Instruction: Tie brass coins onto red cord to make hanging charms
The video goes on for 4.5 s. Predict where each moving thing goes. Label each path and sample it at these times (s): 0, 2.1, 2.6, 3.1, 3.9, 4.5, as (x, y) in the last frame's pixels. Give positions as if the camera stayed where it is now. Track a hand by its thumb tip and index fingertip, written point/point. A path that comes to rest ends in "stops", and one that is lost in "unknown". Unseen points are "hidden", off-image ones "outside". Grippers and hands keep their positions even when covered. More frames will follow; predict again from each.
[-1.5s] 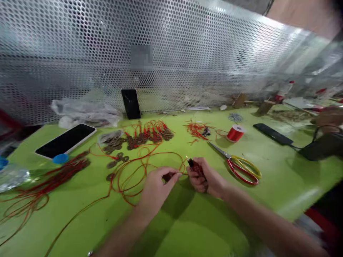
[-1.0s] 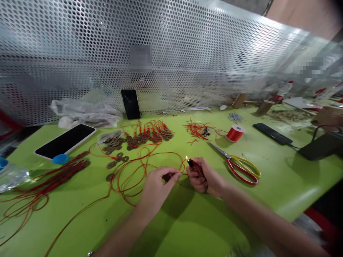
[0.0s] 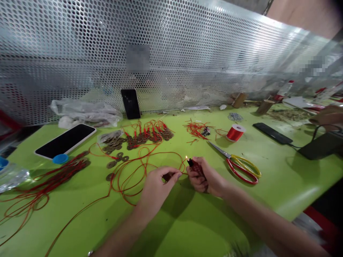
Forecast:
red cigarette lighter: (196, 167) (190, 172) (193, 174) (191, 173) stops
long red cord: (181, 173) (183, 182) (170, 182) (174, 183) (176, 178) (178, 175)
left hand: (180, 174)/(181, 176) (181, 183)/(182, 187) (163, 184)/(165, 190) (167, 186)/(168, 192) (171, 183)/(169, 182) (173, 176)/(174, 178)
right hand: (190, 160)/(196, 174) (187, 177)/(185, 176) (193, 177)/(192, 179) (190, 177)/(188, 177) stops

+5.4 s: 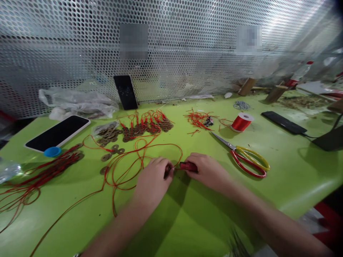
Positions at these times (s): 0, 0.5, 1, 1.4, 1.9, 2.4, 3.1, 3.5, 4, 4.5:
red cigarette lighter: (189, 167) (189, 167) (191, 160) (189, 161) (189, 161) (189, 160) (190, 160) (190, 160) (192, 158) (192, 161)
left hand: (170, 169)/(171, 171) (171, 169)/(172, 171) (170, 168)/(172, 169) (170, 169)/(172, 169) (170, 169)/(173, 169) (170, 170)/(173, 170) (173, 167)/(175, 167) (170, 170)/(174, 169) (173, 166)/(175, 164) (176, 164)/(177, 167)
right hand: (189, 170)/(188, 171) (190, 171)/(187, 171) (181, 166)/(184, 167) (183, 169)/(186, 171) (182, 168)/(183, 171) (181, 168)/(182, 169) (183, 168)/(184, 170) (183, 170)/(182, 171) (181, 165)/(181, 165) (181, 165)/(183, 167)

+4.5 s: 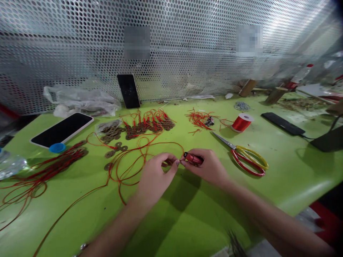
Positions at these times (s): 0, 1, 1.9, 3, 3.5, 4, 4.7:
red cigarette lighter: (193, 158) (207, 145) (237, 136) (210, 146) (177, 150) (214, 124) (212, 126)
long red cord: (180, 161) (183, 153) (183, 180) (169, 166) (164, 158) (182, 159) (178, 159)
left hand: (178, 161)/(179, 164) (179, 165)/(179, 166) (125, 158)/(127, 146) (158, 192)/(154, 161) (164, 162)/(162, 165) (137, 154)/(139, 144) (56, 136)/(55, 132)
right hand: (183, 163)/(185, 164) (191, 151)/(191, 151) (219, 135)/(220, 136) (183, 173)/(187, 163) (165, 163)/(168, 162) (209, 128)/(211, 128) (212, 130)/(212, 131)

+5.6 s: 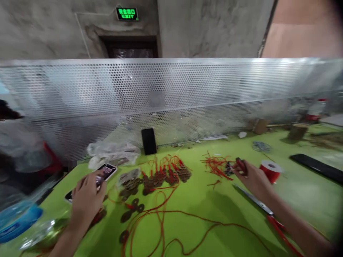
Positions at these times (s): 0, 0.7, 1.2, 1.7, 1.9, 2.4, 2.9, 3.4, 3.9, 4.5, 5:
red cigarette lighter: hidden (227, 184) (227, 184) (227, 183) (225, 182) (220, 187) (224, 181) (215, 187) (217, 187) (234, 181) (230, 184)
long red cord: (206, 220) (212, 191) (210, 192) (207, 191) (206, 189) (206, 191) (205, 187) (199, 184) (201, 184) (218, 195) (214, 193)
left hand: (107, 180)/(107, 175) (215, 191)/(212, 193) (210, 188)/(209, 193) (209, 188)/(209, 193) (207, 187)/(207, 191) (207, 187)/(208, 190) (205, 185)/(205, 189) (202, 183)/(201, 186) (200, 184)/(201, 188) (213, 195)/(215, 199) (210, 192)/(211, 194)

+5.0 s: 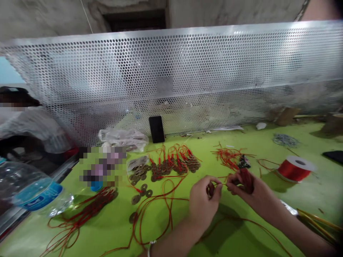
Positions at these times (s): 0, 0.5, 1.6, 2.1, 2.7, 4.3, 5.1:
red cigarette lighter: (246, 178) (235, 186) (235, 187) (234, 187) (235, 187) (245, 176) (239, 190)
long red cord: (223, 184) (215, 176) (217, 177) (217, 177) (217, 177) (218, 174) (198, 223)
left hand: (221, 184)/(222, 187) (215, 177)/(214, 181) (217, 178)/(216, 185) (216, 177)/(215, 185) (216, 178)/(215, 184) (219, 176)/(217, 182) unknown
right hand: (227, 183)/(232, 184) (228, 176)/(236, 195) (228, 181)/(235, 195) (228, 181)/(235, 195) (229, 180)/(236, 195) (237, 165)/(246, 184) (229, 187)/(243, 200)

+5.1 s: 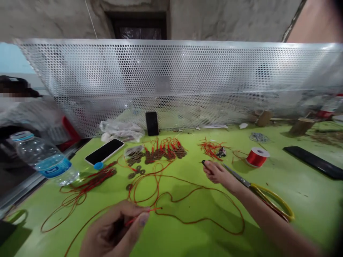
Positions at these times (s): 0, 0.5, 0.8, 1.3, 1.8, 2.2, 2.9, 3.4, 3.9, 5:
red cigarette lighter: (207, 166) (189, 233) outside (219, 191) (195, 186) (200, 172) (202, 181) (202, 182) (203, 182) (198, 186)
long red cord: (175, 186) (159, 211) (162, 216) (167, 212) (171, 209) (170, 183) (171, 191) (171, 191) (171, 192) (172, 198)
right hand: (201, 164)/(209, 174) (196, 234)/(191, 236) outside (221, 198)/(220, 197) (200, 187)/(198, 189) (183, 185)/(192, 180) (178, 191)/(193, 189) (178, 190)/(194, 190) (179, 190)/(194, 190) (175, 196)/(190, 195)

